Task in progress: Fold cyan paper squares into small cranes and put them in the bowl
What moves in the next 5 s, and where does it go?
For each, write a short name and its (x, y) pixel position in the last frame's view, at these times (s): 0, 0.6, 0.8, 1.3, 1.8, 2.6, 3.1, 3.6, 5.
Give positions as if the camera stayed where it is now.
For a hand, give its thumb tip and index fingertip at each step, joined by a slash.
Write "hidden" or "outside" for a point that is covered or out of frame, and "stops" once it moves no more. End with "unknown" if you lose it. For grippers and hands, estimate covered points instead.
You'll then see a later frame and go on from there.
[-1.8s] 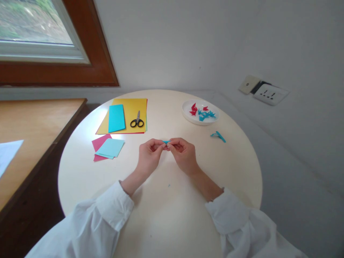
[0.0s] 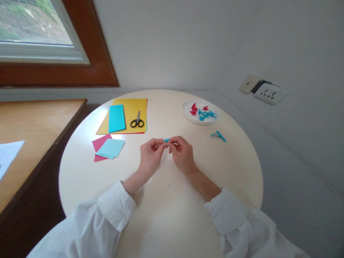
partly folded cyan paper crane: (166, 140) (166, 140) (166, 140) (166, 142) (165, 142) (167, 141) (167, 141) (167, 142) (170, 149)
left hand: (167, 144)/(165, 144) (167, 142)/(164, 144) (166, 142)/(163, 142) (167, 144)/(164, 142) (167, 143)/(164, 142) (166, 141)/(162, 142) (166, 142)/(163, 143) (167, 142)/(163, 138) (174, 148)/(169, 157)
right hand: (169, 142)/(168, 145) (169, 142)/(168, 143) (168, 143)/(167, 143) (170, 142)/(168, 145) (168, 143)/(169, 143) (168, 142)/(176, 143) (167, 143)/(174, 142) (166, 144)/(174, 142) (169, 140)/(173, 153)

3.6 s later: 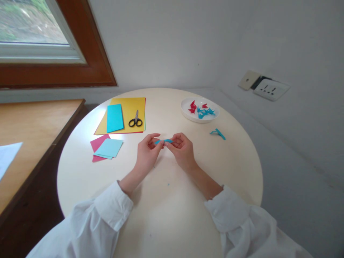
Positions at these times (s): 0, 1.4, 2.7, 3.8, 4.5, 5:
partly folded cyan paper crane: (166, 141) (168, 148) (171, 147) (173, 145) (172, 145) (170, 146)
left hand: (165, 141)/(161, 136) (173, 147)/(168, 156) (171, 147)/(167, 157) (169, 142)/(165, 155) stops
right hand: (165, 143)/(173, 141) (167, 139)/(172, 152) (168, 138)/(174, 152) (166, 139)/(172, 151) (165, 139)/(170, 152) (172, 135)/(175, 152)

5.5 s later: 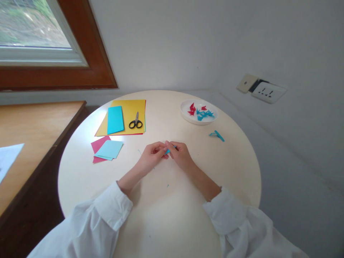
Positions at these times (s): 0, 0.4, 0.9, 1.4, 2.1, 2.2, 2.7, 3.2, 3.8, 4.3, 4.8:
partly folded cyan paper crane: (168, 151) (163, 143) (165, 142) stops
left hand: (169, 148)/(170, 152) (164, 143)/(163, 144) (166, 144)/(164, 144) (167, 145)/(167, 144) (166, 145)/(166, 145) (166, 145)/(165, 145) (164, 145)/(165, 144) (163, 146)/(166, 143) (163, 146)/(167, 143) (163, 145)/(165, 142) (161, 145)/(164, 142)
right hand: (165, 141)/(172, 153) (167, 143)/(170, 147) (164, 146)/(166, 147) stops

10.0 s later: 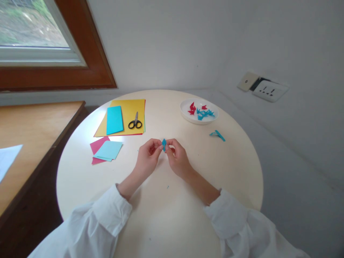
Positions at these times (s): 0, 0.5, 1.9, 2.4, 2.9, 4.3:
right hand: (165, 145)/(163, 147) (165, 144)/(165, 144) (164, 145)/(165, 145) (165, 144)/(166, 144) (164, 144)/(170, 143) (159, 148)/(160, 152)

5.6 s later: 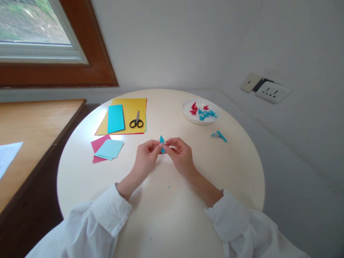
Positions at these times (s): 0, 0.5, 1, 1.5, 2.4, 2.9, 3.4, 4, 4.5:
left hand: (166, 144)/(165, 147) (169, 148)/(167, 145) (168, 149)/(165, 142) (164, 147)/(162, 145) (166, 149)/(164, 149) (169, 147)/(164, 147) (169, 149)/(160, 146) (168, 148)/(160, 146) (163, 145)/(155, 144)

